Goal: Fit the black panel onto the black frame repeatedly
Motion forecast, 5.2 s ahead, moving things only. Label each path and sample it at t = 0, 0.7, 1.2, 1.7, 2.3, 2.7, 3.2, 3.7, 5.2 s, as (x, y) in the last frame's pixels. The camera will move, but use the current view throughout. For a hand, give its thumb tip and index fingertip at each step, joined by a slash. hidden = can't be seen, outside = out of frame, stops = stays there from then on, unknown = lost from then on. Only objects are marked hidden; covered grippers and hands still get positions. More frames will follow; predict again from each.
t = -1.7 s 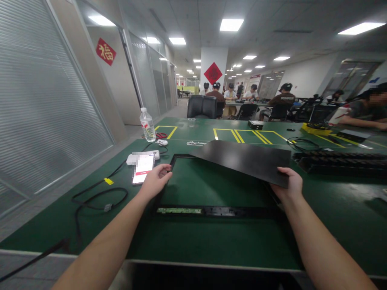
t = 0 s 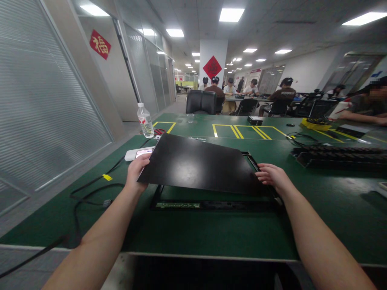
flat black panel: (201, 164) (206, 166) (209, 168) (210, 170) (211, 170) (211, 170) stops
left hand: (149, 161)/(153, 155) (158, 165)/(159, 159) (162, 168)/(161, 162) (164, 168)/(163, 164) (164, 168)/(164, 165) (166, 169)/(165, 165) (166, 171)/(167, 167) (173, 170)/(169, 167) (174, 173)/(171, 162)
right hand: (259, 170)/(257, 166) (262, 169)/(260, 164) (266, 169)/(266, 164) (267, 170)/(266, 163) (267, 170)/(267, 164) (267, 170)/(267, 164) (267, 171)/(265, 166) (266, 171)/(264, 167) (263, 171)/(260, 170)

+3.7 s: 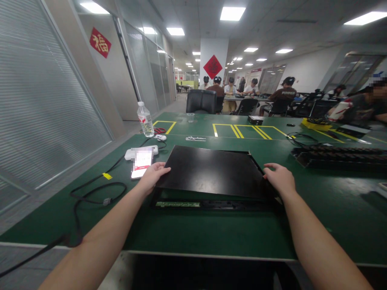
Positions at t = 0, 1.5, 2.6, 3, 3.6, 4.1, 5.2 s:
right hand: (266, 171)/(264, 167) (264, 171)/(260, 170) (263, 171)/(259, 171) (262, 172)/(259, 171) (261, 172)/(258, 171) (260, 173)/(257, 171) (263, 170)/(261, 167)

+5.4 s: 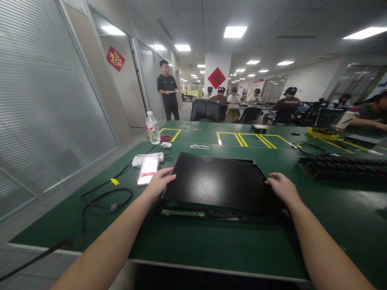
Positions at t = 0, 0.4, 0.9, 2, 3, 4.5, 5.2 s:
left hand: (179, 175)/(178, 169) (178, 180)/(178, 176) (176, 183)/(177, 180) (176, 183)/(176, 179) (170, 181)/(170, 177) (173, 175)/(171, 168) (174, 176)/(170, 167)

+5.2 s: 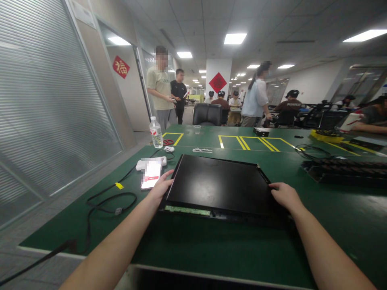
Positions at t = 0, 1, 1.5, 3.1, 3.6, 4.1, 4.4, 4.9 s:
flat black panel: (221, 184) (220, 183) (220, 182) (232, 175) (248, 171) (288, 165) (305, 171) (305, 174)
left hand: (177, 180)/(173, 171) (181, 177)/(181, 172) (181, 175)/(183, 170) (176, 172)/(178, 167) (179, 174)/(181, 173) (183, 187)/(184, 180) (184, 188)/(186, 183) (184, 189)/(186, 184)

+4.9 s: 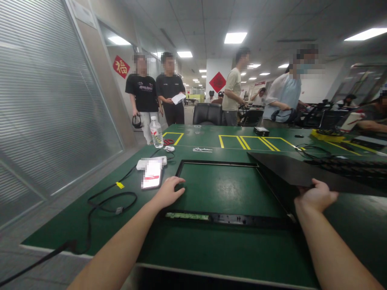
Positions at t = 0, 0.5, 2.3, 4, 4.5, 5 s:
flat black panel: (305, 173) (300, 171) (282, 164) (212, 178) stops
left hand: (185, 188)/(187, 184) (186, 189)/(187, 184) (184, 187)/(186, 181) (164, 168)/(167, 161) (167, 171)/(172, 162) unknown
right hand: (310, 182)/(328, 182) (305, 180)/(320, 178) (296, 175)/(300, 171) (267, 184)/(264, 180) (270, 182)/(268, 177) (270, 183)/(270, 179)

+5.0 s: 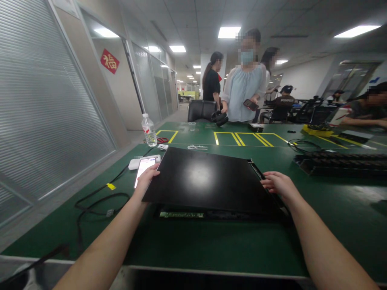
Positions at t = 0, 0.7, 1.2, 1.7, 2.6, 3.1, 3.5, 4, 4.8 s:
flat black panel: (208, 178) (212, 180) (211, 180) (213, 182) stops
right hand: (264, 178)/(264, 175) (265, 176)/(265, 174) (267, 174)/(264, 174) (271, 174)/(267, 173) (268, 175)/(266, 175) (267, 178)/(264, 177) stops

